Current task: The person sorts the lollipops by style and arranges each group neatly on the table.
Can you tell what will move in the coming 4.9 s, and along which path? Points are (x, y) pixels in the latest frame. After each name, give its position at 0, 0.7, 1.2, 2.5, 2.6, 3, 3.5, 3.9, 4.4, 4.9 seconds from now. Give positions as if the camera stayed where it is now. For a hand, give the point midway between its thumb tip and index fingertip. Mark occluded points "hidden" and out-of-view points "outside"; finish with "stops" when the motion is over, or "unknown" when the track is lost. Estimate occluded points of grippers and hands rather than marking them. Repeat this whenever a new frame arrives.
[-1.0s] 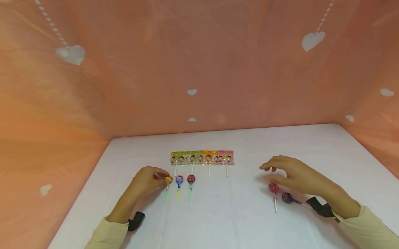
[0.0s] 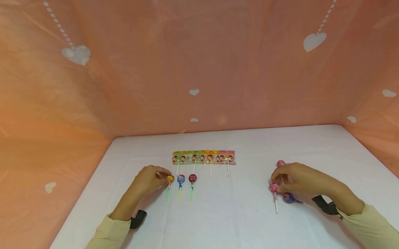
pink lollipop with white stick: (275, 194) (271, 194) (269, 193) (242, 175) (239, 173) (238, 175) (233, 182) (226, 188) (222, 187) (220, 189)
purple lollipop with white stick: (295, 201) (295, 201) (295, 201) (278, 201) (271, 197) (261, 196) (257, 200) hidden hidden hidden
right hand: (272, 188) (268, 189) (266, 188) (242, 169) (238, 167) (236, 169) (231, 176) (224, 180) (219, 181) (218, 183)

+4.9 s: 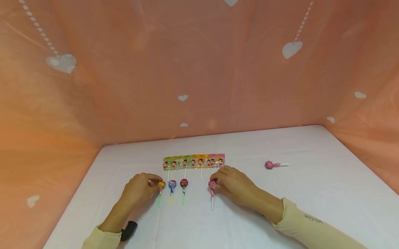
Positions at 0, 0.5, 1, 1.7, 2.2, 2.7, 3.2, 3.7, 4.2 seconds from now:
pink lollipop with white stick: (212, 192) (212, 192) (204, 191) (196, 189) stops
right hand: (209, 186) (209, 186) (200, 183) (193, 182) (192, 180) (192, 181) (204, 180) (225, 183) (238, 183)

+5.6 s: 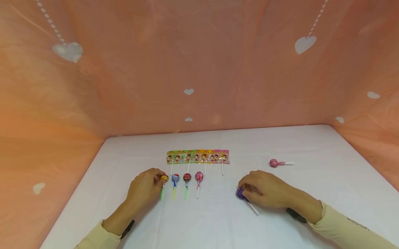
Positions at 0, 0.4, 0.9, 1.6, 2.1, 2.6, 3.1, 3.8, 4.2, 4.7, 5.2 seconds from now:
purple lollipop with white stick: (246, 199) (245, 200) (246, 200) (246, 197) (245, 190) (242, 189) (241, 188) (231, 186) (227, 184) (225, 182) (221, 182)
right hand: (239, 192) (238, 194) (238, 195) (240, 190) (241, 182) (239, 181) (238, 180) (228, 177) (224, 176) (222, 174) (220, 174)

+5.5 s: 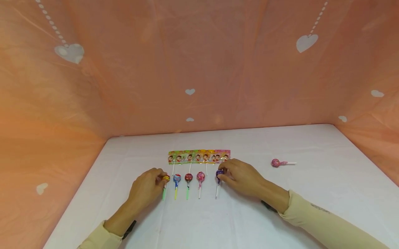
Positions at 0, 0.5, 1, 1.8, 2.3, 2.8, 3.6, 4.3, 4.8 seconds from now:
pink lollipop with white stick: (281, 163) (281, 163) (281, 163) (281, 163) (281, 163) (281, 163) (277, 165) (274, 171) (274, 171)
right hand: (217, 174) (212, 173) (209, 176) (214, 176) (246, 166) (270, 163) (274, 163) (273, 166) (272, 166)

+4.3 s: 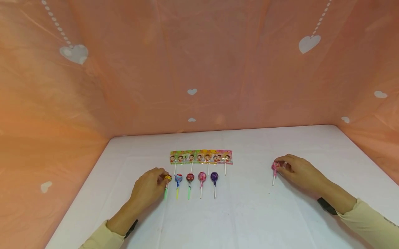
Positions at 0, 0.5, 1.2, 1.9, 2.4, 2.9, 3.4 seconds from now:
pink lollipop with white stick: (275, 172) (275, 171) (275, 171) (271, 173) (259, 173) (248, 176) (238, 177)
right hand: (274, 166) (274, 166) (273, 165) (268, 166) (256, 168) (244, 169) (236, 172)

